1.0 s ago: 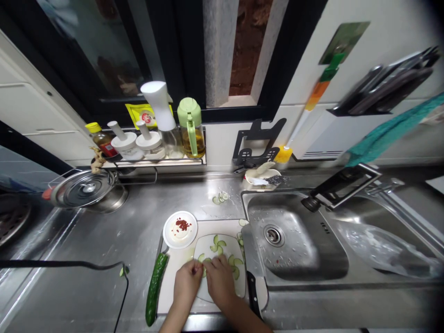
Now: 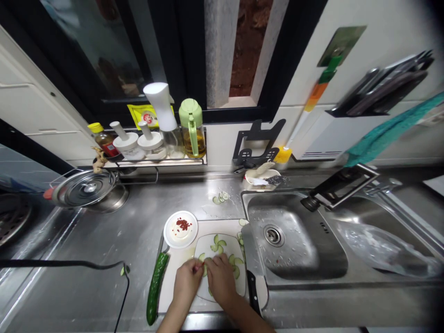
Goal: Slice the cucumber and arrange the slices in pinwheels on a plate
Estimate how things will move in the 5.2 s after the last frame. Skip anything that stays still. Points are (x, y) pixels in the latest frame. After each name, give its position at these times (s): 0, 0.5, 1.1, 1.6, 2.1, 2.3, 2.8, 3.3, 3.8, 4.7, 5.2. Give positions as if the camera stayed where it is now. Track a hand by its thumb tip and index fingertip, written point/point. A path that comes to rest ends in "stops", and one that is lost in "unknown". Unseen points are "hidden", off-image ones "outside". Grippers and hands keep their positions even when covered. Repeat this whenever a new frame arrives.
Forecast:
tiny garnish piece: hidden hidden hidden hidden (187, 238) (208, 242) (219, 246) stops
left hand: (199, 266)/(201, 272) (199, 266)/(201, 272) (186, 252)/(189, 257) (177, 232)/(178, 235) (185, 236)/(186, 240) (205, 242)/(206, 245) (214, 245)/(215, 251) (215, 244)/(217, 249) (214, 244)/(219, 247) (177, 230)/(180, 226) (178, 232)/(179, 234)
right hand: (210, 268)/(205, 268) (210, 268)/(205, 268) (214, 268)/(207, 264) (220, 271)/(213, 267) (228, 268)/(221, 264) (230, 263)/(224, 259) (227, 254)/(220, 247) (224, 252)/(219, 245) (227, 252)/(220, 247) (228, 266)/(221, 262) (230, 270)/(223, 266)

